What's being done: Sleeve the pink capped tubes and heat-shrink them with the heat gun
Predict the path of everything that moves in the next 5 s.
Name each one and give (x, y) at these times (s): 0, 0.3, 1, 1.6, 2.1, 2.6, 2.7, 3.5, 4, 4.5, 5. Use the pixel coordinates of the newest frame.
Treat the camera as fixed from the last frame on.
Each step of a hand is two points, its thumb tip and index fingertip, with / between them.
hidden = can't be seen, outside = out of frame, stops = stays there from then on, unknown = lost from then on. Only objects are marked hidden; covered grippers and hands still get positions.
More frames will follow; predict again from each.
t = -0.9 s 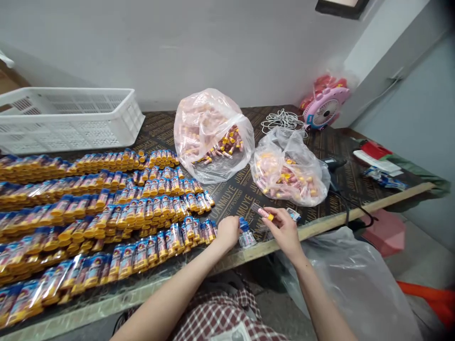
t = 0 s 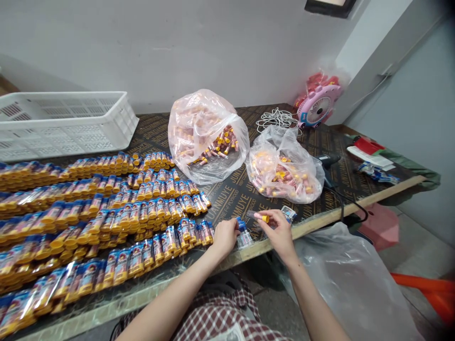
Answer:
pink tube with yellow base: (260, 217) (259, 216) (218, 208) (197, 225) (198, 243) (181, 240) (165, 234) (49, 224) hidden hidden hidden
blue printed shrink sleeve: (242, 230) (241, 229) (216, 212) (217, 215) (227, 233) (224, 231) (216, 230) (63, 223) hidden hidden hidden
left hand: (237, 232)/(238, 230) (237, 232)/(238, 234) (211, 208)/(210, 211) (216, 212)/(215, 209) (231, 231)/(228, 233) (227, 229)/(227, 231) (218, 227)/(219, 230) (68, 219)/(64, 231) (159, 203)/(160, 207) (237, 231)/(236, 228) (235, 230)/(235, 229)
right hand: (260, 218)/(259, 215) (259, 218)/(258, 215) (246, 227)/(246, 217) (236, 234)/(229, 226) (236, 250)/(230, 214) (231, 250)/(229, 212) (225, 242)/(223, 204) unknown

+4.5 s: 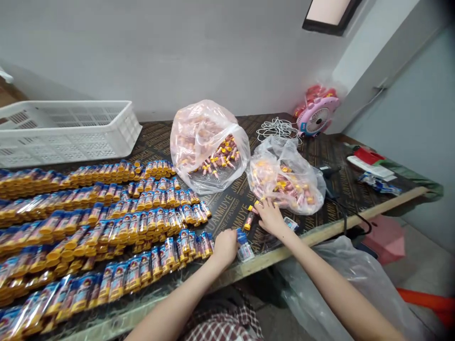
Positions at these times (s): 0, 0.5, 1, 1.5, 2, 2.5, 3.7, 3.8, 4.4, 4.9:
pink tube with yellow base: (250, 219) (251, 219) (258, 219) (242, 223) (227, 232) (231, 245) (150, 207) (163, 204) hidden hidden
blue printed shrink sleeve: (243, 244) (242, 242) (235, 231) (218, 219) (220, 224) (230, 241) (150, 204) (163, 201) hidden hidden
pink tube with yellow base: (259, 206) (256, 209) (256, 209) (256, 209) (256, 209) (256, 209) (255, 208) (248, 212) (252, 215) (267, 225)
left hand: (238, 244)/(237, 241) (236, 243)/(236, 242) (232, 231)/(224, 227) (213, 215)/(213, 219) (216, 218)/(217, 218) (232, 234)/(232, 237) (172, 204)/(163, 204) (178, 202)/(168, 203) (235, 235)/(232, 236) (237, 240)/(238, 239)
right hand: (262, 218)/(255, 209) (252, 222)/(250, 217) (261, 224)/(262, 217) (251, 236)/(249, 226) (241, 242)/(233, 237) (239, 256)/(235, 220) (251, 208)/(251, 203) (247, 212)/(246, 207) (247, 219)/(247, 213) (263, 227)/(262, 221)

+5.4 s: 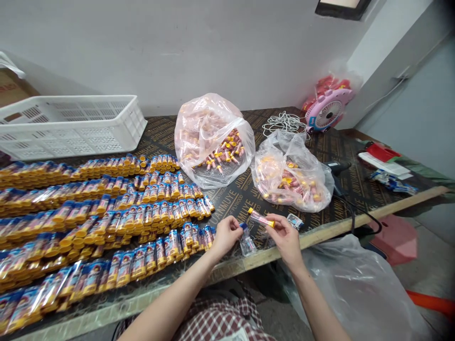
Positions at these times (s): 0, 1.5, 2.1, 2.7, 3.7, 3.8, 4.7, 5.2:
pink tube with yellow base: (263, 220) (240, 225) (234, 226) (238, 241) (178, 208) (144, 203) hidden hidden
blue printed shrink sleeve: (243, 230) (226, 215) (227, 218) (236, 236) (181, 205) (149, 201) hidden hidden
pink tube with yellow base: (254, 213) (254, 213) (254, 213) (254, 213) (254, 213) (254, 214) (267, 212) (265, 222)
left hand: (241, 231)/(238, 229) (220, 209)/(218, 214) (227, 212)/(225, 212) (240, 232)/(238, 233) (195, 209)/(188, 209) (166, 202)/(158, 199) (244, 237)/(241, 232) (241, 234)/(240, 234)
right hand: (266, 225)/(266, 220) (251, 237)/(245, 227) (248, 239)/(238, 229) (245, 254)/(241, 219) (246, 219)/(250, 200) (253, 216)/(255, 207) (263, 214)/(261, 202) (265, 224)/(265, 220)

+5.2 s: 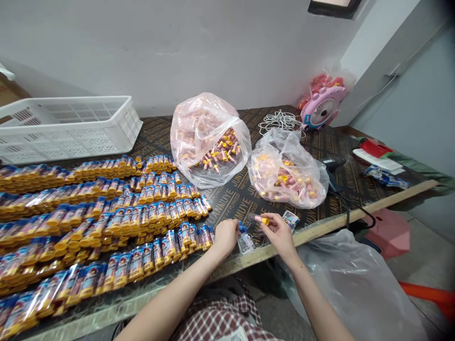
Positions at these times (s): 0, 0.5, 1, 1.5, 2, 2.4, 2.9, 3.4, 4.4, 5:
pink tube with yellow base: (262, 220) (251, 219) (244, 223) (235, 232) (240, 241) (241, 242) (208, 221) (169, 194) hidden hidden
blue printed shrink sleeve: (243, 235) (227, 214) (225, 214) (231, 225) (238, 235) (239, 235) (207, 215) (169, 190) hidden hidden
left hand: (238, 232)/(238, 232) (228, 215)/(222, 215) (220, 207)/(219, 215) (235, 221)/(234, 226) (242, 233)/(242, 236) (243, 233)/(242, 237) (216, 213)/(210, 214) (182, 194)/(173, 198) (230, 230)/(236, 229) (240, 236)/(237, 231)
right hand: (261, 222)/(261, 218) (259, 229)/(257, 220) (252, 234)/(249, 225) (244, 239)/(248, 211) (245, 254)/(244, 216) (246, 254)/(247, 215) (237, 242)/(245, 207) (221, 194)/(223, 180) (251, 207)/(247, 198) (240, 206)/(243, 197)

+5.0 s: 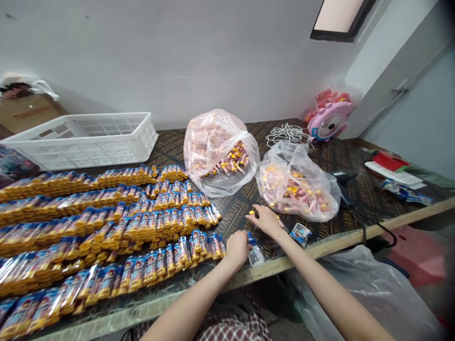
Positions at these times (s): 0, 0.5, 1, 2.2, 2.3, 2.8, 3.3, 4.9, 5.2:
pink tube with yellow base: (255, 214) (262, 217) (258, 222) (203, 247) (203, 244) (207, 255) (212, 261) (109, 223) hidden
blue printed shrink sleeve: (254, 248) (253, 246) (230, 227) (195, 239) (189, 238) (202, 249) (207, 255) (106, 219) hidden
left hand: (251, 247)/(247, 242) (245, 240)/(247, 239) (232, 231)/(222, 230) (189, 229)/(191, 234) (191, 231)/(192, 232) (205, 246)/(211, 249) (212, 254)/(216, 254) (131, 217)/(130, 227) (245, 250)/(247, 249)
right hand: (250, 216)/(253, 208) (260, 219)/(255, 209) (263, 229)/(263, 221) (218, 257)/(208, 247) (219, 255)/(208, 248) (219, 263)/(214, 229) (221, 274)/(214, 234) unknown

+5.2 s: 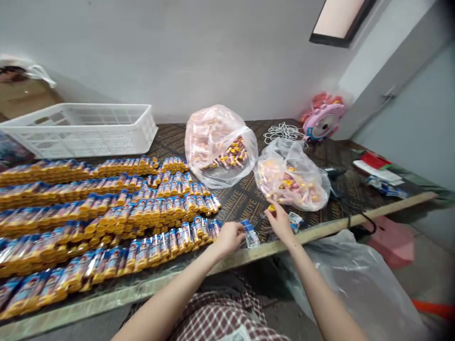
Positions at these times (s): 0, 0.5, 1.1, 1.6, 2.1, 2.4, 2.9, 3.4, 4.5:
pink tube with yellow base: (272, 209) (279, 212) (283, 172) (381, 135) (392, 115) (382, 103) (356, 100) (371, 94) hidden
blue printed shrink sleeve: (250, 233) (251, 232) (256, 206) (303, 178) (313, 155) (313, 154) (307, 149) (315, 147) hidden
left hand: (244, 233)/(246, 233) (249, 230)/(248, 233) (256, 203)/(247, 209) (297, 170)/(289, 184) (323, 150)/(302, 163) (327, 145)/(317, 166) (322, 137)/(315, 159) (333, 136)/(323, 157) unknown
right hand: (266, 209)/(264, 201) (275, 216)/(274, 211) (283, 189)/(279, 185) (360, 181)/(354, 162) (357, 176)/(342, 162) (332, 179)/(321, 131) (328, 178)/(302, 132) (336, 176)/(311, 128) (250, 233)/(242, 225)

